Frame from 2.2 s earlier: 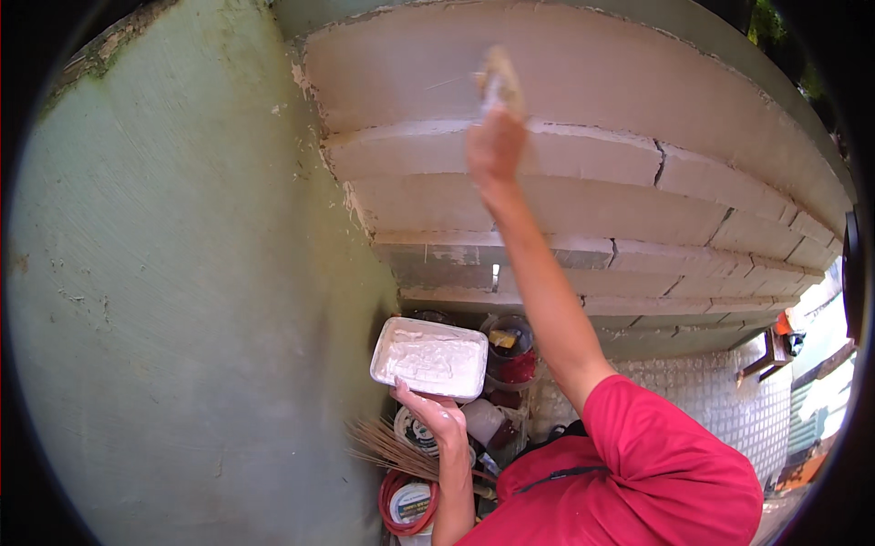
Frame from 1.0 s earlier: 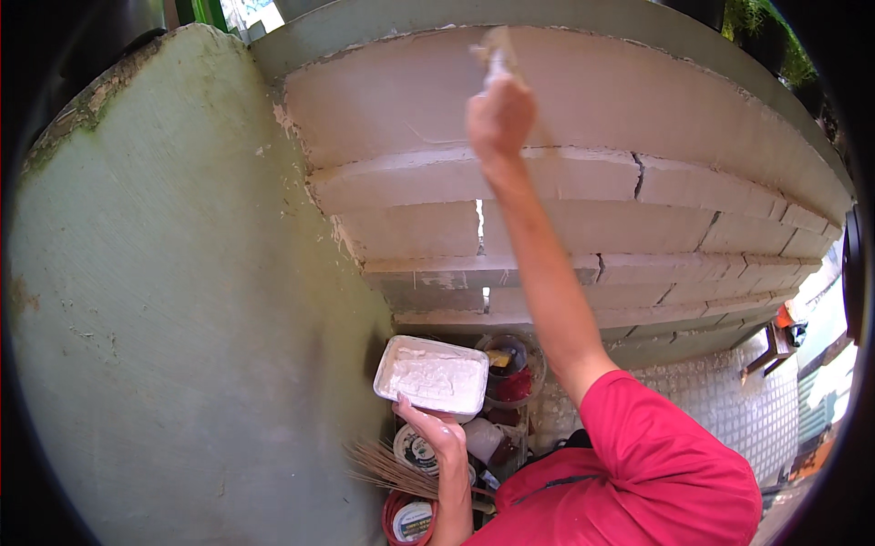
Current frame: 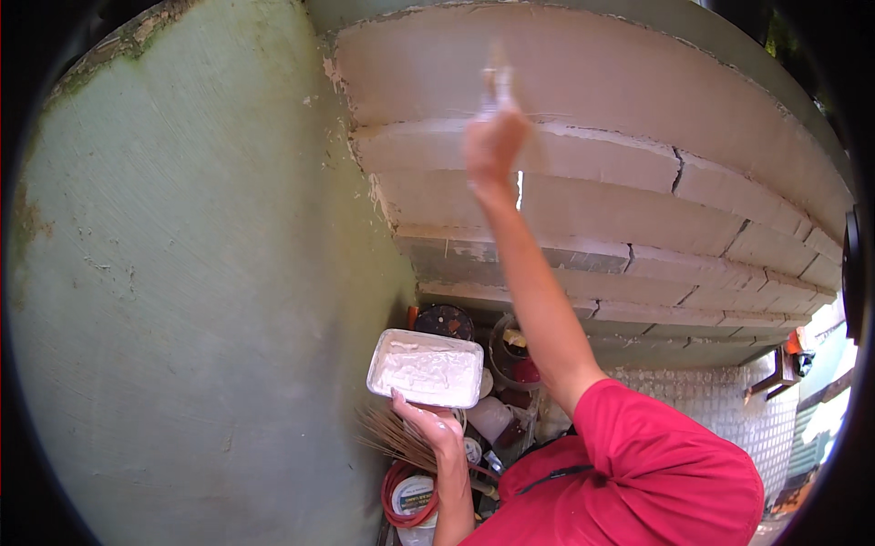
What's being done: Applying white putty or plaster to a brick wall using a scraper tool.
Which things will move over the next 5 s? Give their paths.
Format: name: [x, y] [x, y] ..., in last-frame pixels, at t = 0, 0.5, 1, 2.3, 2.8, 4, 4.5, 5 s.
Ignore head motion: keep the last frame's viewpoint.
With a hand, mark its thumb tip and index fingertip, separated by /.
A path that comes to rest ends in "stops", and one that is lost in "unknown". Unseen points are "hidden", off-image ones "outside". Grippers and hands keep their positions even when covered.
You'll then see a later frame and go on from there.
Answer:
putty-covered red scraper: [498, 79] [423, 86] [459, 56] [411, 97] [430, 98] [468, 95] [455, 78] [396, 35]
right hand: [489, 109]/[502, 64] [414, 114]/[430, 74] [445, 81]/[463, 45] [409, 118]/[407, 120] [433, 118]/[431, 122] [485, 124]/[476, 118] [450, 99]/[459, 61] [399, 65]/[388, 50]

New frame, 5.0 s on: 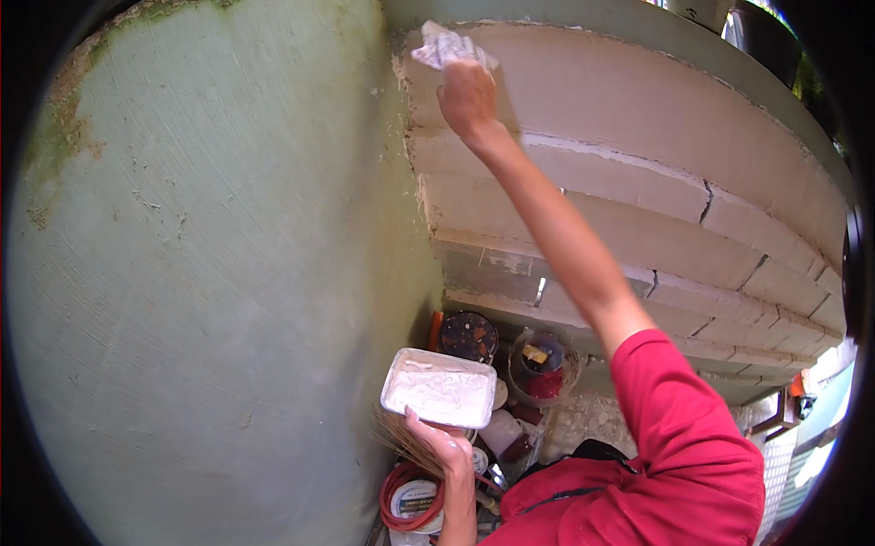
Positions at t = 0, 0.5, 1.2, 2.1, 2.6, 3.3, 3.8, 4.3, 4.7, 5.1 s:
white rectangular putty tub: [439, 388] [444, 377] [450, 386] [434, 397] [455, 382] [570, 370] [629, 389] [636, 394] [627, 392] [615, 388]
putty-covered red scraper: [453, 49] [443, 122] [496, 57] [504, 102] [498, 117] [613, 344] [656, 369] [655, 382] [638, 382] [622, 382]
left hand: [404, 412]/[409, 387] [407, 401]/[413, 376] [413, 406]/[420, 382] [399, 419]/[408, 393] [418, 399]/[426, 375] [537, 361]/[553, 346] [606, 376]/[609, 363] [613, 385]/[610, 371] [602, 375]/[597, 360] [594, 371]/[587, 355]
right hand: [453, 79]/[443, 62] [438, 141]/[436, 143] [487, 91]/[473, 64] [496, 125]/[505, 83] [505, 140]/[496, 99] [626, 341]/[622, 335] [670, 368]/[662, 352] [669, 386]/[657, 366] [649, 384]/[642, 368] [630, 387]/[627, 370]

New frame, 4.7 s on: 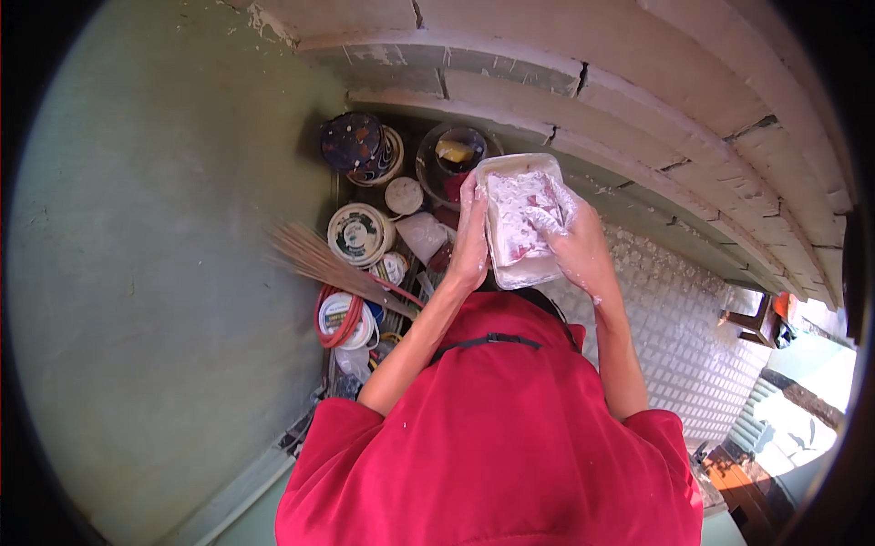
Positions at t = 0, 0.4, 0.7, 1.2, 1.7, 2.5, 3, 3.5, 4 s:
white rectangular putty tub: [522, 221] [504, 213] [502, 215] [504, 219] [482, 180] [385, 216] [360, 226] stops
putty-covered red scraper: [526, 213] [505, 207] [504, 209] [521, 214] [543, 137] [257, 27] [253, 14] outside [266, 8]
left hand: [479, 193]/[484, 171] [467, 186]/[471, 163] [465, 185]/[473, 164] [465, 182]/[478, 166] [434, 149]/[455, 139] [334, 223]/[355, 200] [315, 236]/[334, 213] [327, 240]/[339, 222] [320, 240]/[334, 221]
right hand: [542, 220]/[537, 193] [515, 217]/[517, 192] [515, 218]/[517, 192] [533, 222]/[536, 191] [563, 169]/[559, 133] [253, 32]/[252, 31] [236, 13]/[244, 14] outside [250, 12]/[253, 14]

